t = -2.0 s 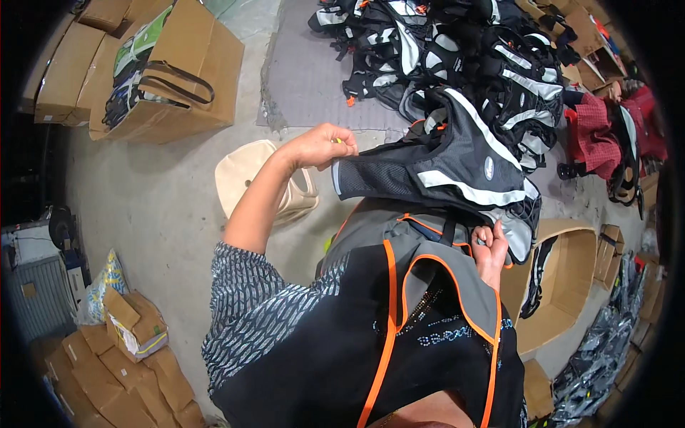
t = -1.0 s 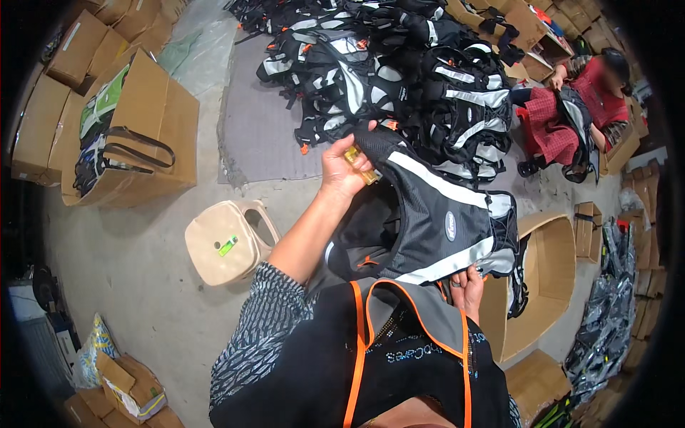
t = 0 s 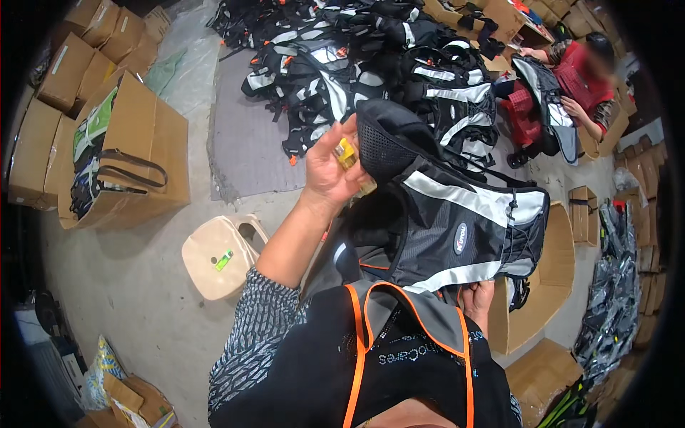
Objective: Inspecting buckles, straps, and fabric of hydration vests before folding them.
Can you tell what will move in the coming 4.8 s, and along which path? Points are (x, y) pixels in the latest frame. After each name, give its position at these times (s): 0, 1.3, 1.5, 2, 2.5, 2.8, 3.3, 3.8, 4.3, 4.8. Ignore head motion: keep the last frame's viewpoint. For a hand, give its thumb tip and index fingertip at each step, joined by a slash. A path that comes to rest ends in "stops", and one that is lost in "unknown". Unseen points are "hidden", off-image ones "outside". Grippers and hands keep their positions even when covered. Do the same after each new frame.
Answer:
black and white hydration vest: (458, 233) (450, 241) (453, 241) (451, 238) (445, 234) (445, 233) (451, 234) (450, 235) (448, 237) (443, 235)
yellow lighter: (352, 163) (352, 191) (351, 194) (318, 183) (329, 184) (339, 188) (356, 233) (346, 233) (342, 226) (311, 204)
left hand: (350, 137)/(369, 110) (365, 199)/(351, 200) (367, 203)/(351, 201) (337, 177)/(327, 181) (346, 176)/(331, 175) (357, 190)/(346, 185) (357, 235)/(361, 233) (358, 237)/(355, 236) (354, 231)/(346, 233) (320, 175)/(323, 171)
right hand: (485, 273)/(486, 273) (470, 273)/(470, 275) stops

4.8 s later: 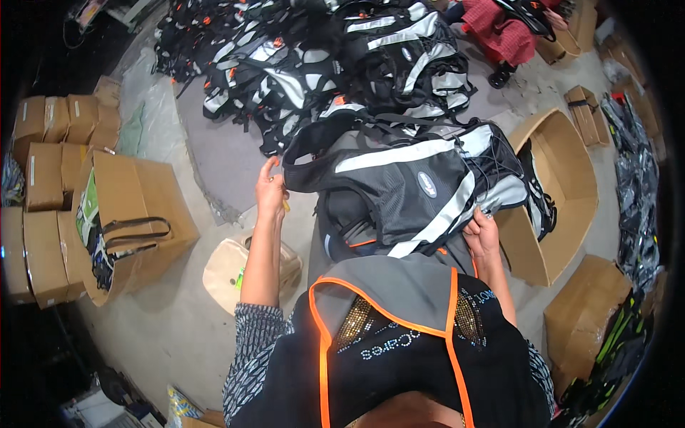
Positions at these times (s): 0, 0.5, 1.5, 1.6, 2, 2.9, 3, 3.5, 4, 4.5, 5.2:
black and white hydration vest: (428, 184) (512, 103) (533, 191) stops
black and white hydration vest: (417, 77) (417, 77) (417, 77) (417, 77) (417, 77) (411, 66) (414, 57) (461, 24) (503, 41) (442, 121) (395, 161)
yellow lighter: (285, 203) (309, 164) (313, 174) (313, 175) (378, 165) (389, 152) (389, 155) (391, 164) (382, 159) (338, 171) (279, 191)
metal thread snips: (484, 213) hidden hidden hidden hidden hidden hidden hidden (615, 76) (518, 212) (456, 154)
left hand: (282, 172)/(284, 167) (323, 146)/(328, 141) (327, 162)/(330, 155) (327, 157)/(330, 151) (389, 136)/(395, 133) (408, 137)/(414, 134) (407, 137)/(414, 135) (410, 138)/(416, 137) (392, 127)/(397, 121) (287, 86)/(322, 83) (283, 152)/(280, 147)
right hand: (475, 208)/(475, 212) (568, 172)/(564, 172) (538, 207)/(536, 207) (517, 189)/(517, 187) (440, 120)/(440, 117) (412, 71)/(415, 73) (427, 64)/(429, 64) (515, 30)/(513, 27) (589, 55)/(579, 49) (486, 196)/(473, 188) (452, 162)/(457, 145)

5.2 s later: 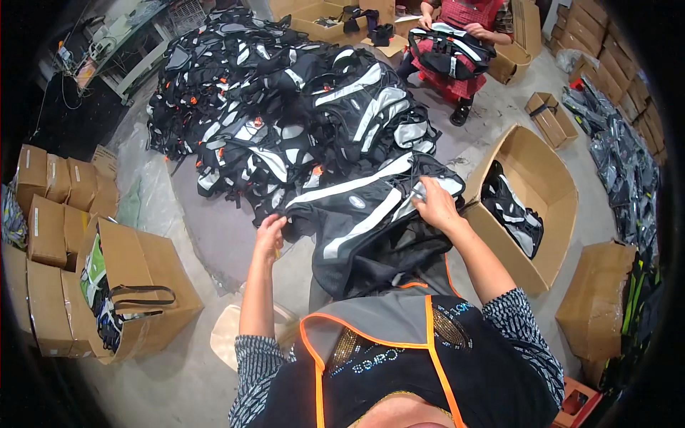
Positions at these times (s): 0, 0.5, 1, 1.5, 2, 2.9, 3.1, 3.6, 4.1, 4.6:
black and white hydration vest: (369, 212) (362, 206) (359, 223) (357, 227) (358, 221) (352, 224) stops
yellow lighter: (277, 251) (266, 253) (251, 255) (259, 266) (253, 256) (240, 235) (244, 237) (246, 238) (257, 237) (270, 235)
metal thread snips: (418, 194) (410, 207) (393, 247) (391, 256) (379, 249) (366, 229) (359, 226) (342, 218) (301, 205) (309, 192)
left hand: (277, 218)/(274, 215) (310, 239)/(315, 231) (267, 257)/(268, 251) (273, 268)/(271, 265) (330, 247)/(328, 234) (265, 224)/(264, 224) (265, 226)/(264, 225) (256, 225)/(255, 222) (267, 226)/(265, 217) (280, 226)/(277, 215)
right hand: (416, 201)/(418, 186) (409, 211)/(412, 202) (393, 259)/(396, 254) (392, 259)/(390, 254) (386, 255)/(373, 234) (375, 233)/(365, 220) (371, 228)/(361, 220) (343, 221)/(335, 216) (295, 211)/(288, 201) (316, 188)/(312, 180)

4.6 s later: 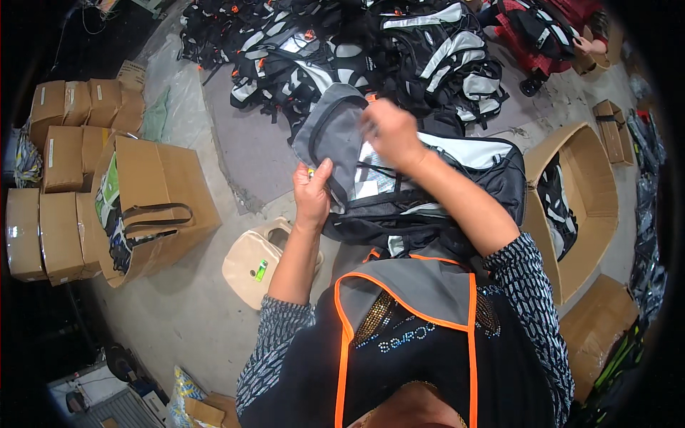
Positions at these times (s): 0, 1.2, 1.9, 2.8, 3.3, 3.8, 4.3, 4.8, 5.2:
black and white hydration vest: (412, 180) (440, 176) (436, 180) (428, 175) (438, 174) (449, 169) (429, 166) (435, 140) (450, 117)
yellow lighter: (310, 172) (398, 209) hidden hidden (397, 189) (398, 154) (302, 160) hidden hidden
metal thread snips: (367, 128) (537, 164) (520, 166) (517, 195) (523, 197) (532, 174) (531, 169) hidden hidden
left hand: (324, 162)/(323, 149) (424, 180)/(421, 173) (422, 195)/(434, 179) (412, 190)/(432, 168) (406, 178)/(423, 155) (416, 132)/(425, 132) (323, 163)/(331, 148) (321, 171)/(330, 136) (343, 121)/(334, 95)
right hand: (375, 125)/(373, 115) (526, 163)/(522, 162) (509, 167)/(504, 169) (507, 193)/(502, 190) (514, 194)/(510, 194) (517, 172)/(515, 169) (517, 162)/(511, 155) (538, 134)/(532, 127) (570, 117)/(564, 103)

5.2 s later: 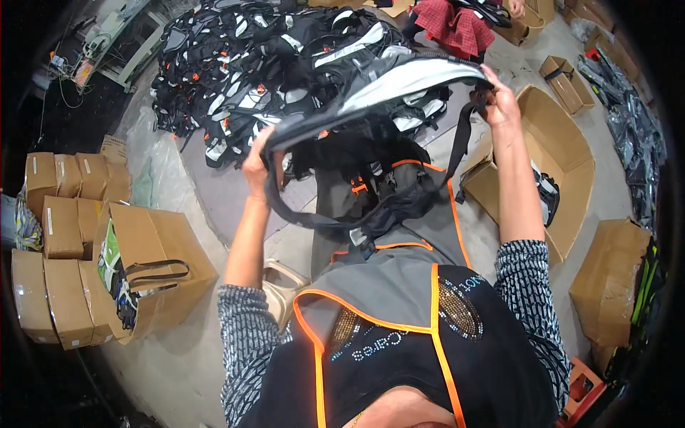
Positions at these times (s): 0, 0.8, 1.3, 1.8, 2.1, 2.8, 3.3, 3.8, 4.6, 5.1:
black and white hydration vest: (369, 118) (366, 69) (352, 79) (364, 147) (376, 183) (368, 183) (369, 179) (390, 179) stops
metal thread snips: hidden hidden (565, 57) (497, 76) (468, 131) (421, 185) (400, 230) (395, 237) (397, 237) (424, 204)
left hand: (284, 148)/(271, 128) (216, 60)/(210, 46) (181, 66)/(187, 64) (217, 115)/(229, 108) (282, 181)/(290, 178) (281, 187)/(278, 184) (316, 160)/(315, 150) (379, 163)/(372, 162) (387, 158)/(383, 156) (383, 167)/(388, 164)
right hand: (487, 75)/(478, 66) (550, 37)/(544, 33) (543, 53)/(541, 49) (486, 85)/(487, 88) (457, 141)/(460, 147) (416, 182)/(409, 166) (404, 232)/(391, 223) (398, 240)/(382, 233) (402, 243)/(389, 239) (408, 209)/(396, 201)

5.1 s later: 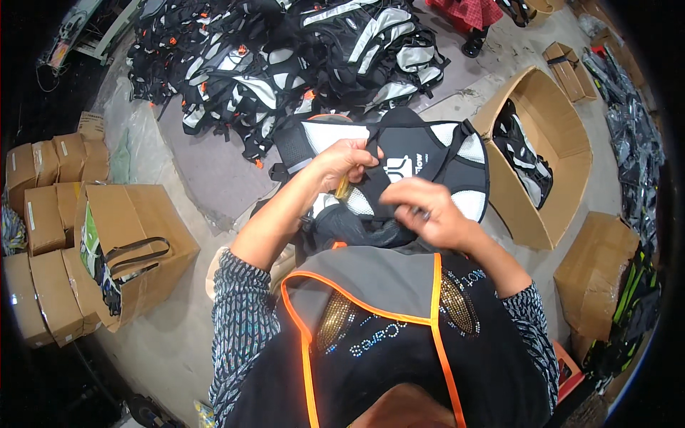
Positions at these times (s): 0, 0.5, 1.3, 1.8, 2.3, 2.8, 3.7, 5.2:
black and white hydration vest: (383, 171) (384, 171) (382, 171) (383, 174) (383, 175) (377, 176) (388, 168) (365, 157)
yellow lighter: (344, 185) (352, 173) (360, 178) (352, 195) (352, 199) (356, 187) (332, 179) (247, 144)
metal thread snips: (418, 214) (409, 193) (417, 171) (435, 194) (432, 191) (452, 170) (463, 174) (483, 136)
left hand: (374, 159)/(379, 154) (377, 139)/(388, 142) (372, 148)/(385, 143) (384, 174)/(394, 172) (391, 170)/(395, 170) (396, 151)/(397, 160) (359, 152)/(366, 150) (264, 103)/(270, 97)
right hand: (400, 218)/(389, 210) (397, 195)/(390, 193) (406, 193)/(399, 195) (425, 204)/(417, 187) (429, 196)/(421, 184) (440, 175)/(433, 157) (457, 172)/(451, 146) (467, 142)/(469, 140)

